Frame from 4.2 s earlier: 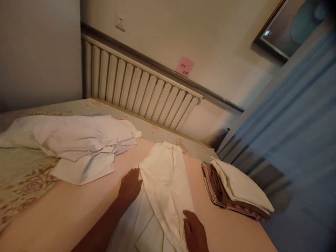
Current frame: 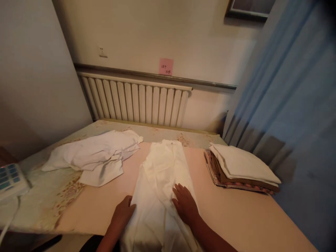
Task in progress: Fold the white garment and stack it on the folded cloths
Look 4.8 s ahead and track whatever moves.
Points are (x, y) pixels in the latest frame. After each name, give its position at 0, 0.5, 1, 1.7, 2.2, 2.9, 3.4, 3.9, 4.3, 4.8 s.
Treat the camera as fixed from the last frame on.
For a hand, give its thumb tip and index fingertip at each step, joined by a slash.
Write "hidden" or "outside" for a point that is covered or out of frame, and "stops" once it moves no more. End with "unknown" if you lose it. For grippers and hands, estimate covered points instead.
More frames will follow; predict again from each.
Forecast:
white garment with collar: (163, 188) (164, 190) (173, 186) stops
left hand: (132, 205)/(134, 201) (143, 210)/(145, 195) (176, 227)/(180, 210) (166, 208)/(167, 196) (148, 243)/(152, 240) outside (158, 225)/(160, 213) (169, 211)/(172, 197) (169, 213)/(172, 198) (167, 218)/(172, 202)
right hand: (175, 198)/(173, 189) (175, 199)/(173, 190) (176, 198)/(173, 190) (177, 198)/(173, 190) (177, 198)/(174, 190) (177, 199)/(174, 190) (177, 198)/(174, 191) (177, 198)/(174, 190) (174, 204)/(168, 193) (172, 208)/(169, 196)

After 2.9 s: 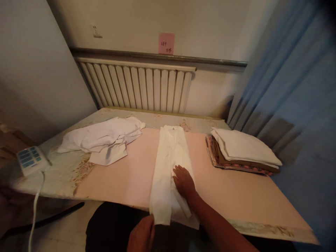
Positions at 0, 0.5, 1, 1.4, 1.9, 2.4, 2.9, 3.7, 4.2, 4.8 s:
left hand: (154, 224)/(156, 227) (157, 196)/(159, 187) (168, 186)/(170, 175) (168, 188)/(171, 176) (166, 191)/(170, 179) (165, 192)/(170, 182) (146, 198)/(157, 188) (139, 206)/(157, 190) (148, 204)/(158, 191) (150, 197)/(159, 188)
right hand: (176, 177)/(173, 170) (175, 176)/(173, 170) (176, 176)/(173, 170) (172, 181)/(166, 172) (170, 184)/(168, 175) (186, 208)/(182, 194) (209, 219)/(201, 203) (204, 216)/(194, 200) (203, 215)/(196, 199) (202, 202)/(192, 190)

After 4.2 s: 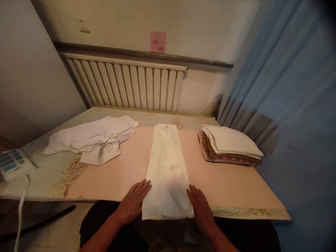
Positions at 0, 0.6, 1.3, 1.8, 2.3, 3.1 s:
left hand: (143, 200)/(153, 186) (145, 193)/(154, 183) (144, 192)/(151, 184) (143, 193)/(150, 183) (143, 187)/(150, 177) (148, 180)/(158, 170)
right hand: (195, 205)/(188, 191) (195, 194)/(185, 183) (189, 188)/(185, 177) (188, 189)/(185, 176) (192, 189)/(187, 181) (185, 186)/(180, 176)

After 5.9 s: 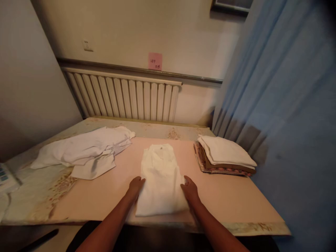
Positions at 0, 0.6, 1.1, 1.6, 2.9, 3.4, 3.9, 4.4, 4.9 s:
left hand: (143, 180)/(143, 183) (152, 184)/(153, 174) (163, 194)/(165, 182) (157, 187)/(156, 177) (152, 184)/(150, 175) stops
right hand: (183, 185)/(182, 177) (186, 184)/(185, 176) (168, 190)/(165, 181) stops

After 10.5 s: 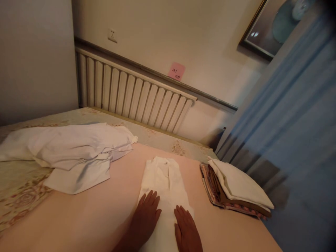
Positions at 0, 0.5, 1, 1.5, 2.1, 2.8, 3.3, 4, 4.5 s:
right hand: (178, 224)/(174, 211) (162, 217)/(159, 203) (168, 208)/(167, 195) (176, 207)/(178, 195) (166, 219)/(167, 202) (166, 229)/(163, 211) stops

